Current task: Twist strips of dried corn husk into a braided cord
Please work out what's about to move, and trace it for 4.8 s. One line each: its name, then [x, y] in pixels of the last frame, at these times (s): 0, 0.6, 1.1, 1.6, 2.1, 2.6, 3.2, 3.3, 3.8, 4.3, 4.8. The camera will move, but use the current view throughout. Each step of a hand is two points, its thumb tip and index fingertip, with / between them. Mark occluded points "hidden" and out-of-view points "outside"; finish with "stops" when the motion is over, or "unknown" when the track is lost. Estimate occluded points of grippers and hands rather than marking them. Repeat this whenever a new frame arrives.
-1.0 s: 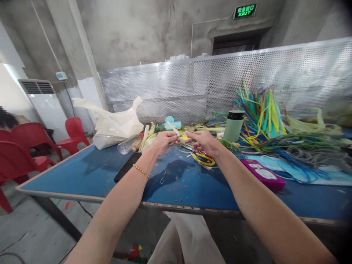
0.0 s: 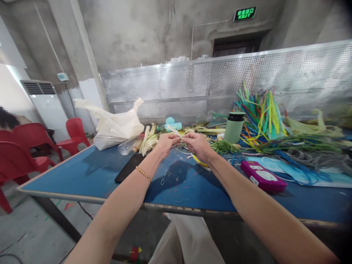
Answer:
left hand: [184, 139]/[180, 139] [182, 138]/[180, 135] [183, 138]/[180, 137] [182, 137]/[179, 136] [185, 137]/[180, 137] [183, 134]/[178, 137] [183, 135]/[178, 137] [183, 136]/[179, 138] [187, 147]/[184, 148] [188, 144]/[184, 145] [186, 146]/[183, 146]
right hand: [180, 139]/[185, 140] [181, 140]/[182, 145] [185, 140]/[186, 145] [184, 142]/[184, 144] [179, 142]/[183, 147] [181, 144]/[185, 146] [179, 146]/[182, 148] [178, 146]/[181, 150] [184, 142]/[185, 144] stops

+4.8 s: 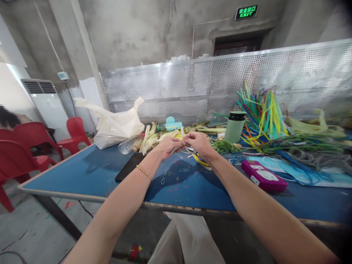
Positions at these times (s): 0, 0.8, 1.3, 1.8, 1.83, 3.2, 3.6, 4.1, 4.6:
left hand: [187, 146]/[184, 146] [187, 142]/[184, 143] [185, 140]/[181, 142] [185, 143]/[182, 144] [184, 143]/[182, 144] [184, 139]/[183, 137] [186, 141]/[183, 141] stops

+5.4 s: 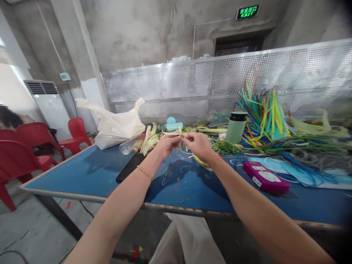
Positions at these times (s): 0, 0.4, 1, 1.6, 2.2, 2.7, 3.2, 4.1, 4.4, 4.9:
left hand: [184, 138]/[181, 136] [185, 137]/[181, 136] [184, 136]/[180, 136] [184, 138]/[181, 136] [189, 138]/[187, 140] [190, 142]/[187, 142] unknown
right hand: [184, 139]/[185, 144] [184, 140]/[184, 144] [184, 142]/[185, 146] [185, 141]/[185, 145] [184, 134]/[191, 140] [185, 135]/[189, 141] [186, 132]/[192, 138] [184, 138]/[190, 142] [184, 136]/[189, 141] [182, 140]/[188, 145]

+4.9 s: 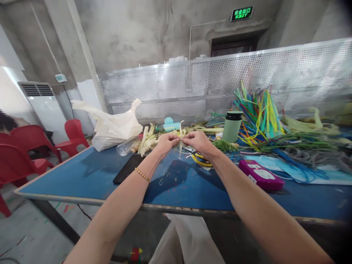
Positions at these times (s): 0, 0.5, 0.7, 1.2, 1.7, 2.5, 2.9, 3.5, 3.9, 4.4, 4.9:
pale corn husk strips: [181, 137] [182, 137] [182, 136] [181, 137] [184, 137] [179, 137] [179, 137] [180, 136] [184, 145] [183, 145] [180, 144]
left hand: [181, 141]/[180, 142] [182, 140]/[181, 139] [181, 140]/[181, 137] [181, 139]/[178, 140] [174, 138]/[175, 139] [182, 140]/[180, 141] [181, 139]/[179, 138] [181, 141]/[181, 139] [187, 150]/[187, 149] [189, 149]/[184, 151] [184, 145]/[181, 146]
right hand: [179, 140]/[185, 144] [183, 141]/[186, 144] [184, 138]/[186, 142] [182, 140]/[187, 145] [185, 139]/[187, 142] [184, 136]/[187, 141] [180, 141]/[183, 145] [187, 132]/[187, 137] [182, 138]/[186, 142] stops

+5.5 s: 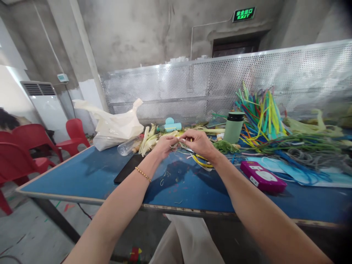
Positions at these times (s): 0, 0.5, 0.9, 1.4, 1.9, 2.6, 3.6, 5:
left hand: [183, 139]/[179, 143] [183, 141]/[180, 140] [183, 142]/[179, 140] [181, 142]/[180, 138] [183, 136]/[180, 138] [179, 134]/[177, 134] [182, 136]/[180, 136] [182, 137]/[179, 136]
right hand: [181, 140]/[179, 141] [182, 138]/[179, 139] [182, 138]/[177, 138] [183, 138]/[177, 137] [187, 139]/[178, 139] [187, 136]/[181, 137] [185, 131]/[187, 134] [182, 137]/[183, 142]

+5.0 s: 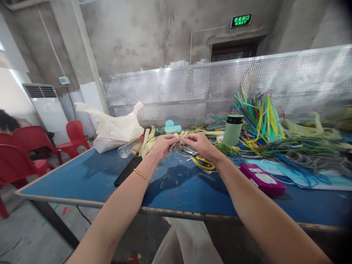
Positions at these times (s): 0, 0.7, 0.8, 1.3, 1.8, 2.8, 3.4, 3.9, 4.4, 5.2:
left hand: [183, 139]/[179, 139] [181, 140]/[178, 140] [181, 139]/[178, 140] [181, 139]/[178, 139] [182, 139]/[179, 141] [185, 145]/[183, 147] [186, 146]/[185, 140] [187, 146]/[185, 146] [188, 147]/[184, 148] [185, 146]/[184, 148]

